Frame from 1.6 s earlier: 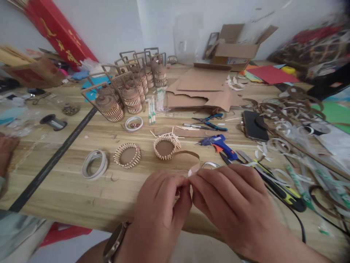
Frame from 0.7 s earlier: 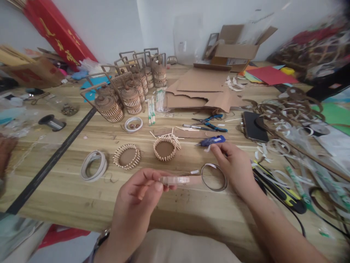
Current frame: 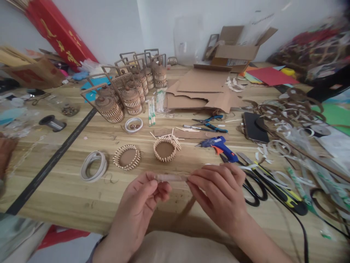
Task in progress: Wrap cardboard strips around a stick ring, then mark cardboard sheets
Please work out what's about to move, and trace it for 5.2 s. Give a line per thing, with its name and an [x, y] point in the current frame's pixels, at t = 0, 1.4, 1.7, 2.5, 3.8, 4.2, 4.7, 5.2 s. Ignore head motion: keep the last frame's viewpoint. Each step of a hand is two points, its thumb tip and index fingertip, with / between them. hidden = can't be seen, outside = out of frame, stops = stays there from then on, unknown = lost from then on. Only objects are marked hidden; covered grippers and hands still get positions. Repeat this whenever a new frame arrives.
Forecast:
wooden stick ring with cardboard base: [165, 150] [189, 211] [189, 203] [192, 204] [189, 193] [189, 199] [188, 205] [186, 228]
long cardboard strip: [175, 178] [247, 226] [262, 225] [265, 225] [263, 217] [258, 222] [253, 223] [247, 220]
left hand: [160, 179]/[158, 183] [184, 204]/[180, 201] [181, 196]/[174, 197] [178, 196]/[172, 198] [186, 177]/[177, 184] [196, 192]/[183, 196] [196, 196]/[184, 202] [192, 189]/[187, 214]
right hand: [192, 176]/[189, 179] [197, 202]/[201, 205] [211, 200]/[209, 198] [213, 206]/[210, 199] [208, 189]/[207, 188] [197, 191]/[200, 189] [196, 193]/[203, 194] [212, 211]/[211, 213]

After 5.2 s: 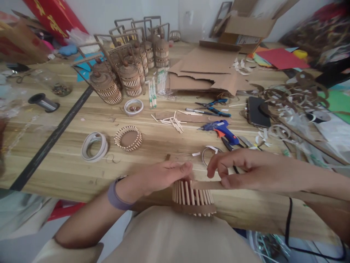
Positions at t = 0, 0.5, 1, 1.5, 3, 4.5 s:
wooden stick ring with cardboard base: [193, 197] [194, 201] [196, 204] [202, 210] [199, 202] [195, 190]
long cardboard strip: [252, 190] [253, 191] [250, 195] [213, 196] [207, 201] [210, 197]
left hand: [198, 165]/[191, 187] [209, 190]/[189, 201] [213, 196]/[197, 206] [218, 204]/[193, 214] [197, 201]/[179, 206] [205, 206]/[184, 204]
right hand: [217, 183]/[214, 186] [213, 186]/[212, 189] [212, 189]/[215, 190] [214, 189]/[218, 190] [212, 200]/[220, 211] [217, 196]/[202, 191]

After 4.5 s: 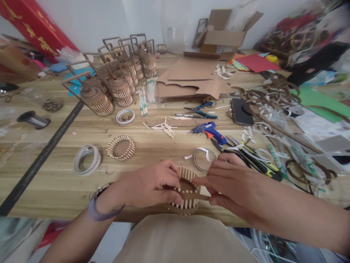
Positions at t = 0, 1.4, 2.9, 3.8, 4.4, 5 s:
wooden stick ring with cardboard base: [184, 191] [171, 155] [170, 155] [171, 155] [169, 154] [168, 153]
long cardboard strip: [198, 197] [205, 193] [184, 159] [181, 158] [184, 155] [179, 156]
left hand: [191, 205]/[175, 207] [180, 165]/[178, 165] [178, 165]/[175, 168] [181, 164]/[176, 165] [175, 164]/[174, 168] [173, 165]/[169, 165]
right hand: [205, 195]/[192, 192] [186, 174]/[173, 161] [186, 165]/[186, 161] [184, 155]/[182, 158] [190, 154]/[186, 155] [181, 152]/[181, 156]

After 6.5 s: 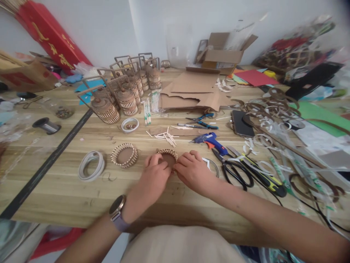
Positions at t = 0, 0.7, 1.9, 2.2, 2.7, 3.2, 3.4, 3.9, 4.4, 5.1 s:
wooden stick ring with cardboard base: [167, 161] [163, 159] [165, 158] [167, 157] [158, 139] [165, 145] [166, 148] stops
long cardboard strip: [173, 168] [167, 170] [169, 169] [171, 168] hidden hidden hidden hidden hidden hidden
small cardboard strip offcut: hidden hidden hidden hidden [175, 152] [182, 163] [185, 169] [191, 180] [190, 176] [172, 158]
black scissors: [232, 169] [232, 169] [232, 169] [232, 169] [232, 169] [232, 169] [232, 169] [232, 169] [223, 179] [211, 193]
left hand: [168, 171]/[169, 175] [153, 166]/[158, 170] [167, 167]/[167, 170] [170, 168]/[169, 169] [161, 150]/[163, 151] [168, 154]/[170, 156] [170, 158]/[171, 155] [191, 182]/[191, 191] [190, 180]/[188, 186] [172, 159]/[173, 162]
right hand: [177, 169]/[176, 171] [178, 154]/[172, 160] [174, 166]/[174, 168] [174, 167]/[173, 166] [189, 156]/[185, 155] [186, 157]/[185, 158] [184, 160]/[184, 161] [215, 181]/[208, 175] unknown

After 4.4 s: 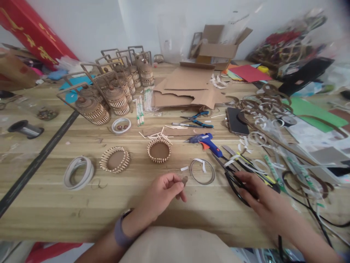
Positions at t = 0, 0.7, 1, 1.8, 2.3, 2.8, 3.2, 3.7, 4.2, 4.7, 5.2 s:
small cardboard strip offcut: [184, 180] [166, 161] [163, 160] [184, 181] [185, 181] [188, 189] [184, 182] [184, 181] [188, 191] [182, 187] [175, 181]
black scissors: [218, 177] [206, 199] [207, 200] [210, 207] [210, 206] [211, 191] [209, 200] [208, 210] [211, 200] [202, 198] [210, 209]
left hand: [185, 185]/[183, 191] [166, 161]/[167, 165] [166, 159]/[166, 162] [185, 184]/[188, 185] [186, 184]/[184, 186] [188, 191]/[184, 192] [186, 183]/[187, 189] [186, 183]/[189, 186] [190, 193]/[186, 198] [190, 194]/[186, 195] [185, 188]/[182, 190]

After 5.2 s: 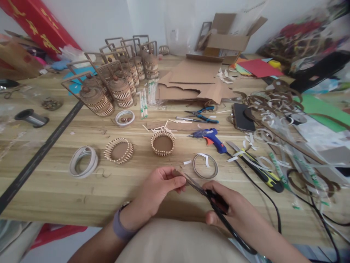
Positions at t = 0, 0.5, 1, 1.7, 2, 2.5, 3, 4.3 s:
small cardboard strip offcut: [179, 172] [179, 174] [177, 174] [179, 175] [179, 176] [179, 177] [180, 179] [186, 187]
left hand: [189, 180]/[185, 182] [188, 180]/[184, 183] [188, 181]/[183, 184] [191, 182]/[185, 187] [191, 182]/[186, 187] [191, 183]/[186, 189] [194, 185]/[188, 191] [192, 184]/[186, 189]
right hand: [197, 212]/[202, 199] [199, 213]/[205, 206] [202, 216]/[206, 208] [204, 216]/[206, 207] [203, 216]/[205, 206] [205, 217]/[207, 211] [202, 216]/[204, 209] [201, 216]/[205, 211]

